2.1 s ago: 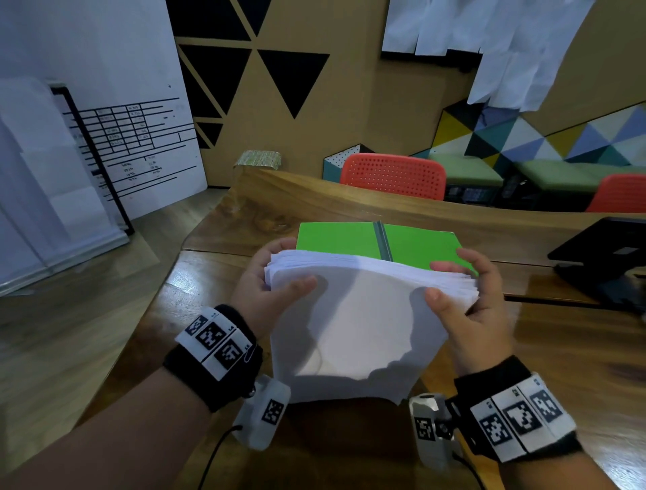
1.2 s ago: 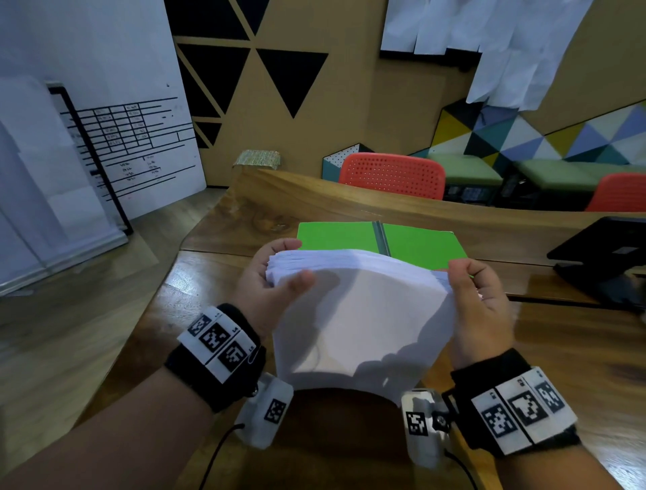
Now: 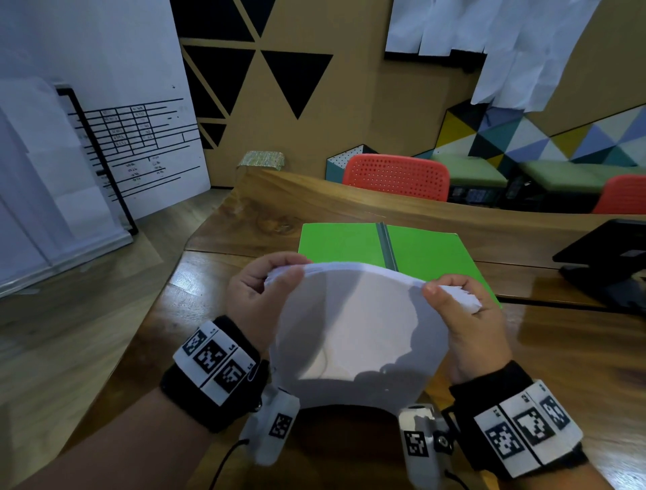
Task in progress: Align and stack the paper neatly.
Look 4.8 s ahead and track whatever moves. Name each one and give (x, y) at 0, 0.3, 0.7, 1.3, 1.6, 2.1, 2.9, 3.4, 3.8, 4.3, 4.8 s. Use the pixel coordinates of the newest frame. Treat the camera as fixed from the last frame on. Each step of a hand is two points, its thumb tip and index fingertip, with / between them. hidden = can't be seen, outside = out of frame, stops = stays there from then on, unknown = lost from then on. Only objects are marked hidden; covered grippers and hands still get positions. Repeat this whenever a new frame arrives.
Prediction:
stack of white paper: (361, 333) (361, 328) (360, 327) (362, 330) (370, 318) (360, 325) (348, 334) (347, 339) stops
left hand: (304, 273)/(309, 266) (315, 275)/(306, 254) (326, 305)/(308, 282) (345, 320)/(325, 309) (286, 310)/(276, 292) (286, 302)/(277, 292) (283, 294)/(280, 297) (272, 292)/(272, 279) (275, 289)/(274, 278) (303, 311)/(280, 301) (270, 293)/(269, 295)
right hand: (429, 301)/(430, 291) (436, 301)/(433, 278) (413, 300)/(416, 286) (390, 282)/(397, 285) (450, 285)/(445, 267) (454, 320)/(447, 294) (439, 307)/(432, 322) (433, 298)/(444, 305) (426, 301)/(442, 301) (414, 331)/(425, 307) (430, 299)/(422, 308)

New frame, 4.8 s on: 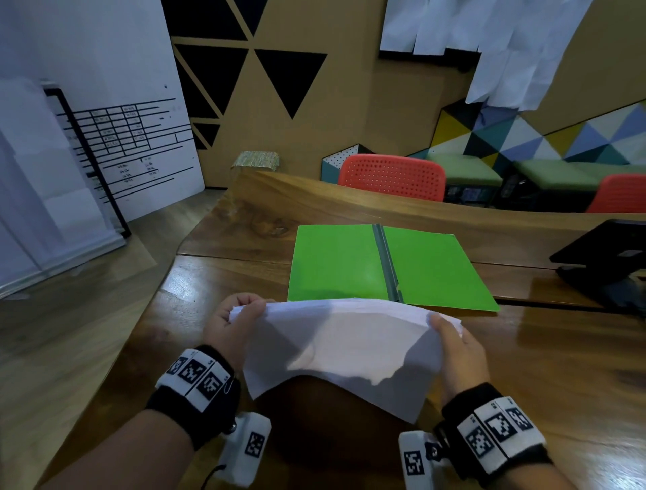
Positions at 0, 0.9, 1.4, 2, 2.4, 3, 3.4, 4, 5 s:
stack of white paper: (345, 349) (347, 340) (342, 341) (342, 341) (348, 328) (350, 332) (342, 340) (354, 321) (347, 326)
left hand: (263, 301)/(263, 304) (290, 317)/(281, 313) (272, 301)/(263, 300) (255, 287)/(264, 287) (287, 318)/(276, 309) (340, 314)/(311, 226) (318, 289)/(298, 308) (315, 304)/(301, 285) (312, 290)/(301, 293)
right hand: (429, 306)/(421, 314) (403, 328)/(415, 314) (427, 303)/(418, 313) (431, 295)/(427, 310) (400, 324)/(413, 312) (375, 296)/(377, 300) (408, 313)/(432, 307) (398, 285)/(411, 282) (383, 290)/(397, 289)

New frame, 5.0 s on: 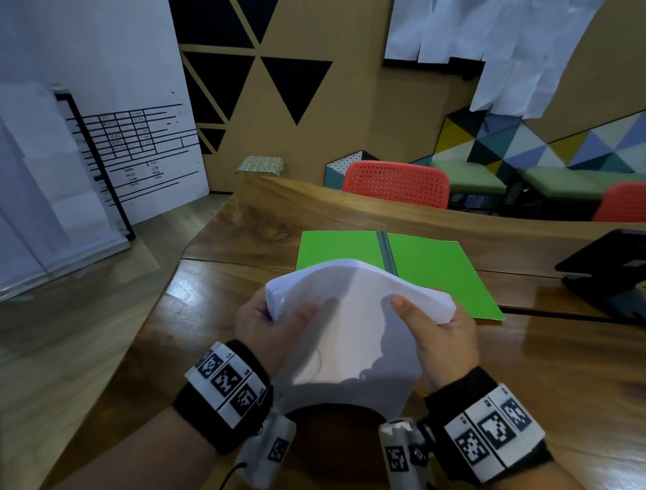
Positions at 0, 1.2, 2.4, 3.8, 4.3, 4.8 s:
stack of white paper: (353, 333) (356, 369) (344, 339) (343, 348) (347, 336) (353, 331)
left hand: (318, 297)/(307, 300) (357, 312)/(346, 313) (270, 307)/(273, 306) (298, 324)/(245, 264) (328, 312)/(303, 309) (310, 327)/(303, 344)
right hand: (389, 298)/(403, 297) (364, 299)/(364, 288) (427, 308)/(423, 324) (401, 331)/(407, 317) (392, 321)/(409, 316) (395, 301)/(402, 296)

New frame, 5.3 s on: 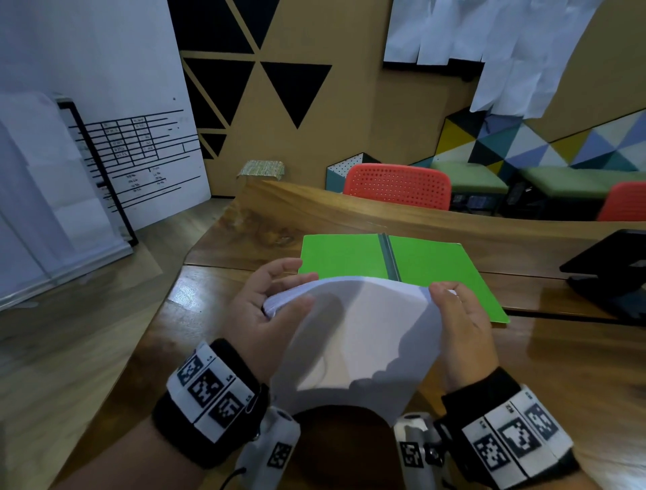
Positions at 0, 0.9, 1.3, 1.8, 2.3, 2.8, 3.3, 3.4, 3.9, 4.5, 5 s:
stack of white paper: (355, 341) (363, 333) (357, 335) (375, 352) (347, 338) (346, 348) (343, 346) (346, 345) (345, 346) (374, 342) (372, 334)
left hand: (314, 297)/(306, 267) (318, 299)/(321, 306) (319, 294)/(313, 327) (290, 366)/(279, 354) (293, 320)/(280, 321) (265, 318)/(274, 314) (281, 321)/(269, 303) (293, 323)/(277, 315) (287, 327)/(282, 328) (380, 315)/(371, 293) (321, 293)/(311, 316)
right hand: (425, 282)/(429, 300) (409, 316)/(404, 296) (409, 284)/(462, 243) (426, 304)/(420, 283) (407, 339)/(415, 329) (431, 312)/(425, 322) (413, 333)/(430, 310) (405, 350)/(415, 313) (408, 346)/(413, 331) (405, 308)/(393, 299) (438, 297)/(439, 287)

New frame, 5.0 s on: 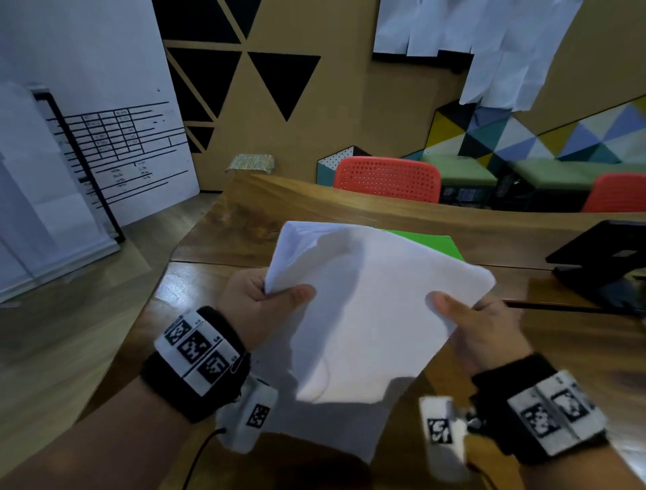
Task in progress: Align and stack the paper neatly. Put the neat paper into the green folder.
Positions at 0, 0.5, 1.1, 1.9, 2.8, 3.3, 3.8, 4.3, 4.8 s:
stack of white paper: (358, 328) (357, 323) (358, 312) (367, 248) (411, 260) (406, 301) (369, 391) (369, 403) (368, 408)
green folder: (424, 243) (424, 243) (424, 243) (424, 243) (364, 258) (324, 268) (291, 397) (298, 413) (298, 424)
left hand: (306, 288)/(296, 311) (326, 328)/(311, 326) (309, 286)/(312, 285) (334, 215)/(329, 223) unknown
right hand: (424, 291)/(425, 280) (393, 309)/(400, 297) (394, 308)/(402, 291) (401, 273)/(400, 254) (440, 274)/(439, 262) (442, 311)/(442, 305) (413, 415)/(414, 401) (413, 423)/(413, 414) (404, 422)/(424, 419)

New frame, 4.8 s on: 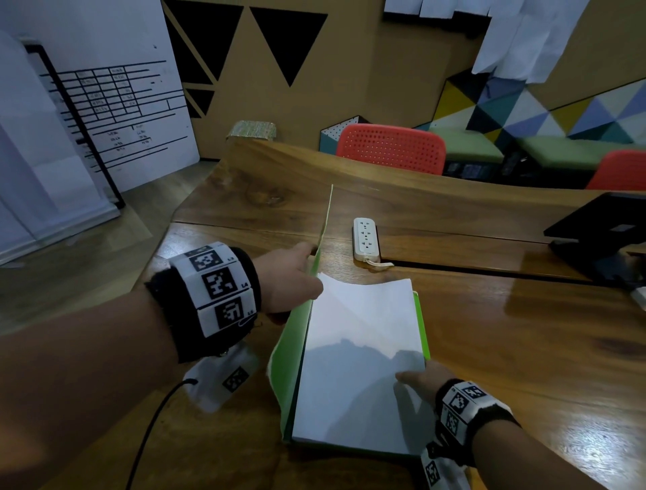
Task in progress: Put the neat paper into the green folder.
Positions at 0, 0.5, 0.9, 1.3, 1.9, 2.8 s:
stack of white paper: (361, 362) (391, 420) hidden hidden hidden hidden
green folder: (296, 343) (355, 352) (369, 363) (374, 361) (318, 322) (301, 244)
left hand: (316, 285)/(319, 246) (386, 291)/(376, 280) (312, 347)/(295, 339) (311, 363)/(299, 342) (251, 345)/(248, 334) (250, 253)/(249, 254)
right hand: (393, 374)/(413, 373) (371, 332)/(379, 344) (434, 428)/(446, 420) (434, 410)/(437, 417) (382, 351)/(373, 350) (347, 276)/(351, 270)

